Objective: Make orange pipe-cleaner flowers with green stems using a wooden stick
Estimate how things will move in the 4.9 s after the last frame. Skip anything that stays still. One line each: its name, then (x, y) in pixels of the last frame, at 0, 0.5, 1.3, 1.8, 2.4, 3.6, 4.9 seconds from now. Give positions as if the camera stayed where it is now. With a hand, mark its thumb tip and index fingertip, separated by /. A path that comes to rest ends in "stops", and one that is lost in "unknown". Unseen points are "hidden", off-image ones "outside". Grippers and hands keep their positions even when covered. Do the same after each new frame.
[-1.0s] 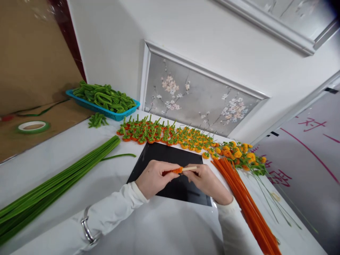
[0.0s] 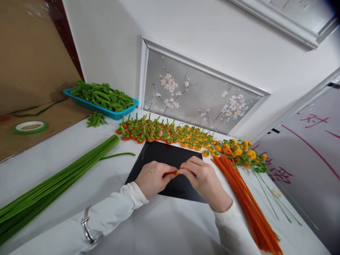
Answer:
orange pipe cleaner: (175, 173) (177, 173) (174, 168) (174, 168) (172, 166) (171, 163) (174, 168)
wooden stick: (175, 172) (178, 173) (173, 167) (175, 167) (171, 166) (169, 163) (173, 168)
left hand: (175, 173)/(179, 174) (177, 174)/(181, 175) (171, 167)/(177, 166) (174, 169)/(179, 166) (170, 167)/(177, 163) (171, 165)/(175, 161) (177, 173)/(181, 166)
right hand: (182, 169)/(179, 171) (184, 172)/(184, 180) (181, 168)/(176, 169) (182, 167)/(180, 172) (182, 170)/(179, 173) (182, 173)/(185, 181) (187, 164)/(184, 171)

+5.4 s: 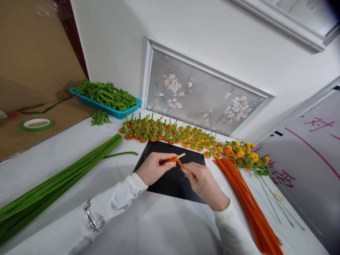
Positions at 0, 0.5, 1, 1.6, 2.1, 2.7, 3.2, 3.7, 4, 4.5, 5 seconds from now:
orange pipe cleaner: (175, 159) (178, 169) (180, 171) (176, 163) (180, 172) (177, 162) (177, 164) (179, 168) (180, 167) (177, 177) (179, 169)
wooden stick: (171, 160) (168, 169) (173, 170) (169, 165) (169, 168) (172, 165) (171, 165) (174, 170) (174, 169) (173, 179) (172, 170)
left hand: (176, 163)/(180, 156) (176, 170)/(183, 170) (180, 172)/(183, 173) (174, 164)/(179, 160) (179, 172)/(184, 174) (181, 167)/(184, 160) (181, 168)/(184, 162) (182, 166)/(185, 175) (181, 166)/(182, 172) (185, 171)/(184, 184) (184, 172)/(185, 178)
right hand: (186, 168)/(183, 175) (187, 167)/(181, 168) (188, 165)/(189, 176) (186, 174)/(185, 181) (185, 166)/(183, 169) (186, 164)/(183, 170) (183, 166)/(186, 164) (186, 165)/(186, 167) (187, 165)/(188, 166) (186, 171)/(185, 174) (186, 168)/(185, 168)

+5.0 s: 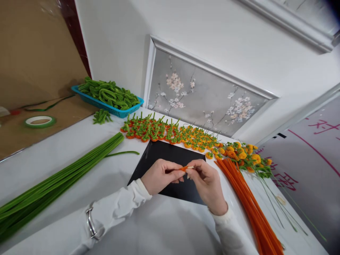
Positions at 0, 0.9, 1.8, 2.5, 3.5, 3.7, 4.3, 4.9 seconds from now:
orange pipe cleaner: (181, 169) (179, 167) (180, 165) (174, 169) (165, 165) (166, 166) (171, 173) (170, 174)
wooden stick: (174, 171) (168, 168) (176, 164) (165, 168) (196, 162) stops
left hand: (186, 172)/(187, 179) (180, 168)/(183, 168) (173, 164)/(175, 164) (179, 172)/(183, 169) (175, 167)/(173, 172) (174, 168)/(173, 172) (177, 177)/(177, 178) (177, 179)/(178, 179)
right hand: (188, 169)/(187, 169) (190, 170)/(187, 163) (193, 167)/(188, 167) (188, 170)/(183, 170) (210, 165)/(208, 165) (220, 185)/(204, 189) (75, 187)/(37, 193) (55, 184)/(52, 188)

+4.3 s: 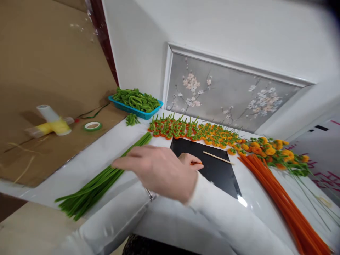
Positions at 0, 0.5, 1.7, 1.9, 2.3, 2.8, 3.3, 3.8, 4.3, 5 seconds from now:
orange pipe cleaner: (195, 164) (195, 165) (188, 155) (187, 153) (192, 147) (194, 153) (199, 156) stops
green pipe cleaner: hidden (108, 170) (208, 149) (220, 158) (233, 157) (231, 162) (228, 160) (226, 161) (223, 163) (220, 162)
right hand: (135, 166)/(114, 168) (112, 168)/(110, 171) (193, 149)/(181, 144) (219, 156)/(212, 153) (229, 158)/(224, 156) (224, 159)/(217, 158) (222, 159)/(215, 157) (222, 160)/(216, 158) (219, 163)/(214, 159) (218, 162)/(213, 159)

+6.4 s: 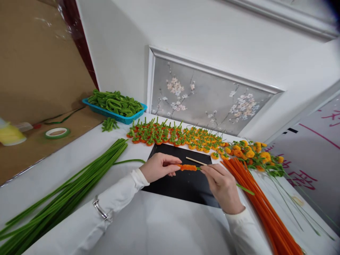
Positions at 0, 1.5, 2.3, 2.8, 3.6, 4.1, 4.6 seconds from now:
orange pipe cleaner: (184, 167) (185, 171) (185, 170) (184, 173) (185, 157) (185, 164) (182, 156)
green pipe cleaner: (200, 169) (197, 174) (193, 175) (194, 170) (199, 160) (199, 165) (197, 161)
left hand: (180, 168)/(184, 163) (179, 172)/(184, 171) (185, 171)/(189, 171) (180, 180)/(189, 167) (181, 168)/(183, 156) (186, 169)/(187, 173) (182, 161)/(184, 163)
right hand: (205, 171)/(199, 168) (199, 173)/(193, 174) (195, 174)/(188, 170) (199, 172)/(192, 165) (207, 179)/(202, 176) (203, 178)/(194, 177) (195, 183)/(192, 187)

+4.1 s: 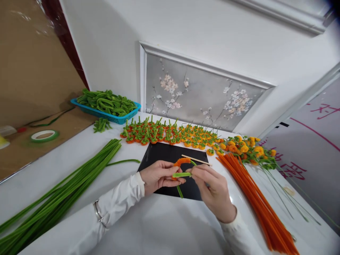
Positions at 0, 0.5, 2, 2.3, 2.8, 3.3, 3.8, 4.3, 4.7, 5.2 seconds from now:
orange pipe cleaner: (180, 162) (176, 155) (175, 162) (176, 162) (176, 166) (176, 166) (177, 167) (176, 163) (179, 162) (190, 183)
green pipe cleaner: (193, 163) (192, 159) (188, 160) (190, 162) (194, 162) (186, 166) (189, 166) (190, 161) (195, 162) (181, 200)
left hand: (181, 168)/(182, 171) (176, 159)/(178, 162) (175, 158)/(181, 164) (174, 159)/(185, 167) (177, 170)/(182, 170) (180, 172)/(181, 171) (181, 171)/(183, 171) (180, 167)/(183, 170) (181, 167)/(184, 171) (187, 173)/(185, 185)
right hand: (197, 175)/(188, 176) (189, 182)/(186, 186) (182, 185)/(179, 187) (180, 186)/(175, 188) (192, 185)/(190, 189) (188, 188)/(183, 192) (190, 190)/(187, 196) (188, 183)/(184, 182) (186, 181)/(181, 182) (194, 170)/(190, 167)

